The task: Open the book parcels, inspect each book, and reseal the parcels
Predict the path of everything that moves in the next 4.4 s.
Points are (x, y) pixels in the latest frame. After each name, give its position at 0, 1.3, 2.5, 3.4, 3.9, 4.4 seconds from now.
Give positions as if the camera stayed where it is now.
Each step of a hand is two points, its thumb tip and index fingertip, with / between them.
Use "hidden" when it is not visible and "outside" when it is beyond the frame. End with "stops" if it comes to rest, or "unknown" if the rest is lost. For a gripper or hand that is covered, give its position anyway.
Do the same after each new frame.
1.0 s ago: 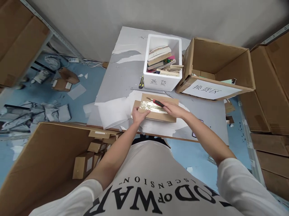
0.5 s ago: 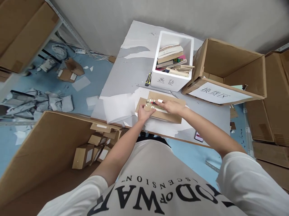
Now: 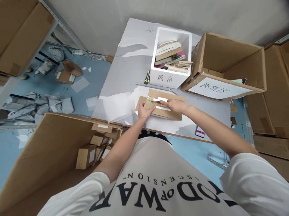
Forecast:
taped cardboard parcel with white label: (164, 105) (164, 104) (161, 105) outside (186, 172) (184, 155)
red and black utility knife: (162, 103) (191, 119) (187, 123) stops
white wrapping sheet: (118, 107) (118, 107) hidden (195, 154) hidden hidden
left hand: (154, 108)/(146, 104) (153, 107)/(144, 104) (140, 107)/(143, 108) (198, 167)/(195, 169) unknown
right hand: (170, 106)/(160, 102) (191, 125)/(193, 119) (181, 111)/(173, 111) unknown

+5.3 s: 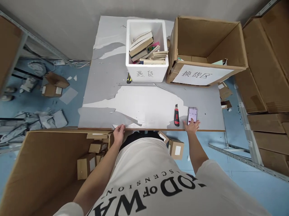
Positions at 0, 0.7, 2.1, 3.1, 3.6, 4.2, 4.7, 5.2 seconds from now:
taped cardboard parcel with two white labels: (86, 166) (86, 166) (86, 166) (97, 132) (99, 135) (91, 143) (41, 177) (34, 197)
left hand: (124, 124)/(123, 126) (99, 132)/(98, 125) outside (104, 135)/(103, 138) (107, 140)/(105, 141) (90, 152)/(92, 152) (33, 208)/(36, 201) outside
right hand: (184, 121)/(192, 119) (149, 106)/(153, 94) (65, 164)/(62, 152) (105, 133)/(102, 129) (106, 135)/(103, 129) (95, 140)/(96, 137) (52, 170)/(58, 162) (47, 195)/(54, 178)

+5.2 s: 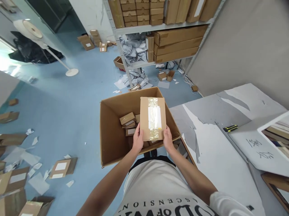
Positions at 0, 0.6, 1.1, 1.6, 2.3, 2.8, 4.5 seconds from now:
taped cardboard parcel with two white labels: (153, 119) (212, 141) (245, 174) (245, 175) (245, 175) (254, 174) (232, 170)
left hand: (143, 129)/(140, 122) (193, 141)/(192, 133) (229, 166)/(223, 158) (228, 165)/(226, 158) (252, 153)/(252, 152) (235, 149)/(230, 143) (222, 149)/(212, 148)
right hand: (165, 129)/(164, 123) (219, 166)/(216, 157) (250, 199)/(244, 191) (253, 200)/(246, 192) (243, 204)/(236, 196) (287, 213)/(278, 205) (256, 196)/(241, 195)

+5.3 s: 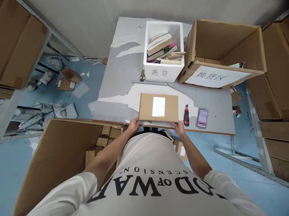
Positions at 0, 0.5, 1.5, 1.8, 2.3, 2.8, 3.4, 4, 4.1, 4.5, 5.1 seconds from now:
taped cardboard parcel with two white labels: (158, 108) (160, 108) (160, 109) (160, 107) (161, 109) (160, 108) (160, 108) (160, 104) stops
left hand: (142, 122)/(143, 119) (141, 110)/(140, 112) (142, 120)/(142, 116) (142, 118)/(143, 117) (144, 105)/(142, 111) (146, 101)/(142, 108) (144, 119)/(144, 116) (143, 101)/(141, 106) stops
right hand: (172, 123)/(171, 121) (176, 114)/(176, 116) (174, 123)/(175, 116) (172, 121)/(172, 119) (178, 107)/(180, 115) (176, 106)/(176, 111) (172, 123)/(172, 118) (177, 106)/(178, 112) (176, 105)/(178, 111) (176, 105)/(177, 110) (182, 107)/(177, 109)

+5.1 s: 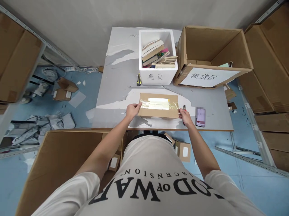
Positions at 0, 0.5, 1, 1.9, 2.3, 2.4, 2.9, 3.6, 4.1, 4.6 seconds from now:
red and black utility knife: (185, 113) (185, 113) (185, 113) (186, 114) (165, 99) (150, 104) (139, 104) (182, 104) (193, 105) (192, 105)
left hand: (141, 103)/(140, 109) (141, 117)/(142, 113) (141, 117)/(142, 114) (142, 112)/(140, 111) (142, 116)/(148, 111) (144, 115)/(148, 110) (150, 117)/(148, 111) (150, 117)/(148, 111) (154, 119)/(151, 105) (157, 117)/(154, 99)
right hand: (180, 108)/(175, 110) (171, 120)/(171, 114) (170, 118)/(171, 115) (182, 119)/(187, 114) (171, 104)/(168, 93) (160, 104)/(153, 97) (159, 104)/(147, 102) (190, 109)/(180, 103) (193, 114)/(192, 105) (188, 114)/(187, 107)

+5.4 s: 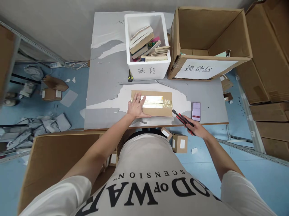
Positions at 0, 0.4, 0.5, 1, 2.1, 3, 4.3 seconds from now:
red and black utility knife: (182, 119) (188, 117) (181, 116) (180, 108) (176, 97) (177, 110) (178, 108)
left hand: (151, 116)/(145, 96) (147, 108)/(142, 94) (138, 97)/(135, 89) (132, 96)/(133, 93) (137, 108)/(135, 105) (134, 86)/(134, 86) (149, 114)/(142, 96)
right hand: (185, 124)/(182, 115) (187, 121)/(187, 115) (181, 120)/(181, 115) (179, 108)/(180, 106) (174, 100)/(175, 98) (176, 111)/(176, 110) (179, 111)/(180, 103)

